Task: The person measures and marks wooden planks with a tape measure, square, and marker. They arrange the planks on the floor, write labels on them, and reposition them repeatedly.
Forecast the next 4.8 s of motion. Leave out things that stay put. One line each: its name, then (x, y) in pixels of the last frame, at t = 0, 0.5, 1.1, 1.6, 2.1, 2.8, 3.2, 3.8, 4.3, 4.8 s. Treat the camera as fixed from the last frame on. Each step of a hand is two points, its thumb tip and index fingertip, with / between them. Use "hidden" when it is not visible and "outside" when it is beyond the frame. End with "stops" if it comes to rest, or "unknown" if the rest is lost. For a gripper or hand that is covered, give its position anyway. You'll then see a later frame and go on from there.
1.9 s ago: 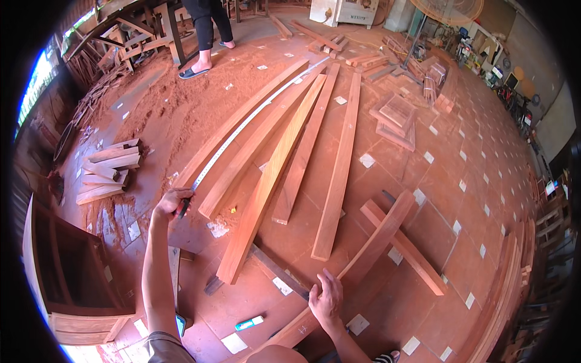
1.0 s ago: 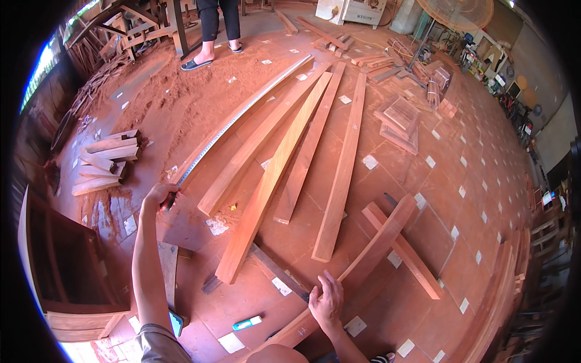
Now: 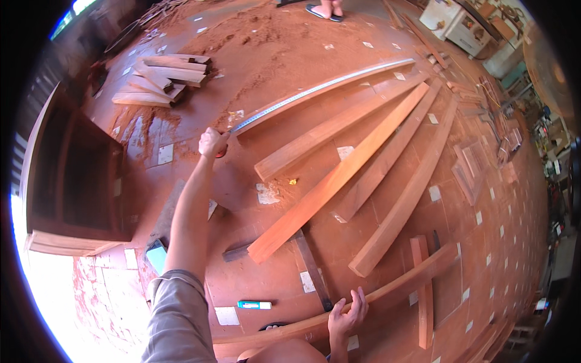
red tape measure: (221, 150) (247, 153) (286, 202) (296, 211) (242, 256) (237, 272) (234, 277) (277, 259) (315, 234) (345, 226)
left hand: (227, 136)/(223, 136) (257, 133)/(257, 139) (291, 175)/(292, 179) (299, 182)/(300, 184) (247, 227)/(251, 230) (245, 246)/(242, 253) (243, 250)/(243, 259) (279, 227)/(281, 231) (316, 208)/(319, 207) (342, 199)/(344, 194)

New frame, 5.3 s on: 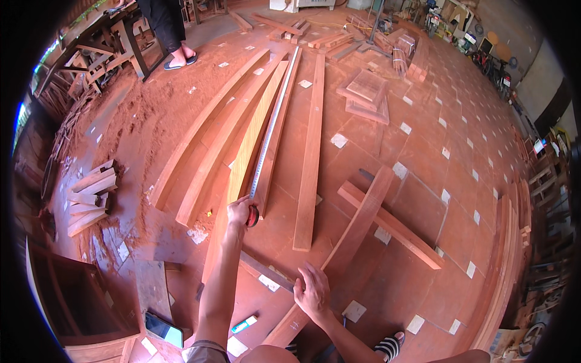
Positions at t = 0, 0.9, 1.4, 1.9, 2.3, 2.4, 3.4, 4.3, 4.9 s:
red tape measure: (252, 215) (256, 241) (261, 235) (268, 245) stops
long yellowish wooden plank: (245, 152) (245, 152) (245, 152) (245, 152) (245, 152) (245, 152) (233, 155) (238, 151) (238, 151)
reddish wooden plank: (277, 132) (277, 132) (277, 132) (277, 132) (277, 132) (277, 132) (277, 132) (267, 147) (241, 285)
left hand: (250, 201)/(251, 196) (255, 224)/(257, 229) (260, 216)/(263, 218) (268, 228)/(267, 234) (271, 217)/(255, 205) (270, 213)/(253, 199) (212, 234)/(201, 235) (255, 212)/(251, 212) outside
right hand: (299, 279)/(302, 267) (301, 279)/(303, 267) (299, 280)/(301, 267) (298, 279)/(301, 265) (301, 256)/(309, 238) (303, 258)/(312, 240) (319, 275)/(327, 258) (326, 255)/(331, 236) (330, 218)/(326, 204)

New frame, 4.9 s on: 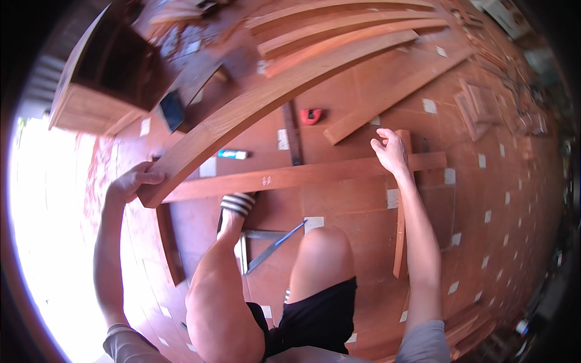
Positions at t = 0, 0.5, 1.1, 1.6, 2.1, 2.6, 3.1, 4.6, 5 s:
reddish wooden plank: (268, 95) (222, 158) (218, 186) (200, 204) (266, 219) (294, 212) (258, 220) (299, 227) (309, 209)
left hand: (160, 176)/(167, 170) (154, 240)/(143, 213) (145, 256)/(143, 252) (133, 241)/(127, 237) (154, 231)/(149, 219) (163, 232)/(158, 204) (156, 232)/(145, 217) (136, 236)/(139, 229) unknown
right hand: (373, 140)/(379, 130) (347, 119)/(349, 96) (303, 138)/(286, 116) (285, 179)/(263, 155) (311, 226)/(305, 202) (308, 263)/(302, 251) (355, 228)/(362, 217) (371, 228)/(368, 223) (372, 219)/(370, 213)

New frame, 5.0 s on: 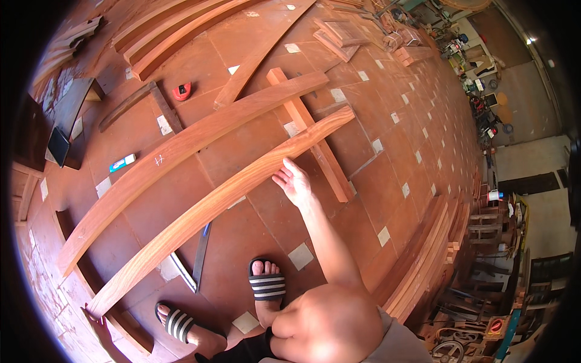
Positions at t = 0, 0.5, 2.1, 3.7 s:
reddish wooden plank: (222, 197) (219, 209) (207, 205) (207, 205)
reddish wooden plank: (172, 152) (172, 152) (183, 159) (176, 166)
teal and white marker: (123, 163) (123, 163) (263, 110) (284, 217)
white marker cap: (131, 159) (131, 159) (267, 133) (287, 230)
right hand: (284, 159)/(280, 159) (289, 157)/(281, 156) (258, 113)/(263, 116) (282, 216)/(282, 213)

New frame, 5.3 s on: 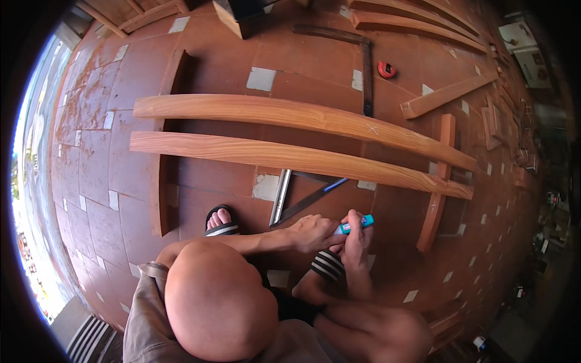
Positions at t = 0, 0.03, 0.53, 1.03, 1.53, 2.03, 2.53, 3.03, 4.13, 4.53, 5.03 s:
reddish wooden plank: (309, 160) (309, 160) (309, 160) (309, 160) (309, 160) (309, 160) (333, 151) (340, 167) (326, 160) stops
teal and white marker: (354, 225) (354, 226) (357, 228) (398, 239) (349, 218) (348, 218) (362, 221) (359, 217) (365, 172) (361, 170) (369, 183)
white marker cap: (336, 231) (336, 232) (340, 232) (313, 223) (305, 200) (304, 205) (286, 140) (277, 183) (294, 155) (297, 156) (303, 167)
left hand: (345, 238)/(328, 236) (343, 240)/(328, 238) (350, 242)/(327, 240) (320, 231)/(306, 230) (324, 217)/(308, 209) (316, 213)/(305, 209) (287, 159)/(296, 133) (281, 172)/(275, 175) (296, 167)/(294, 153) (296, 165)/(300, 146) (307, 176)/(305, 161)
right hand: (356, 209)/(347, 220) (355, 210)/(346, 222) (359, 215)/(350, 225) (408, 228)/(398, 232) (351, 206)/(337, 213) (351, 209)/(334, 212) (368, 211)/(352, 214) (366, 208)/(346, 210) (354, 164)/(359, 168) (352, 163)/(358, 169) (361, 177)/(357, 173)

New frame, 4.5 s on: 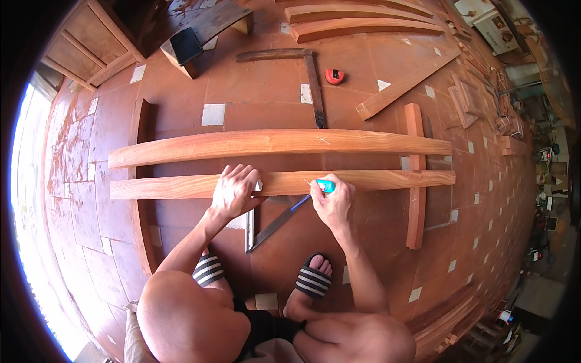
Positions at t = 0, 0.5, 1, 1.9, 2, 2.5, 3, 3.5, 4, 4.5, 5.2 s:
teal and white marker: (322, 186) (330, 197) (349, 207) (334, 189) (332, 192) (342, 193) (341, 149) (328, 132) (344, 131) (352, 137) (330, 179)
white marker cap: (259, 185) (263, 195) (247, 176) (241, 177) (241, 177) (237, 172) (234, 110) (235, 109) (234, 108) (234, 108) (238, 147)
left hand: (259, 194)/(260, 175) (268, 203)/(262, 189) (256, 204)/(243, 172) (256, 204)/(235, 186) (256, 204)/(234, 187) (249, 193)/(234, 172) (241, 146)/(230, 115) (241, 142)/(221, 116) (239, 143)/(224, 114) (240, 142)/(223, 117) (249, 159)/(240, 145)
right hand: (311, 181)/(320, 185) (319, 193)/(317, 189) (339, 201)/(338, 196) (321, 185)/(327, 186) (320, 188)/(325, 188) (331, 188)/(337, 190) (328, 144)/(333, 143) (316, 128)/(322, 126) (330, 126)/(334, 126) (342, 130)/(345, 129) (321, 179)/(325, 168)

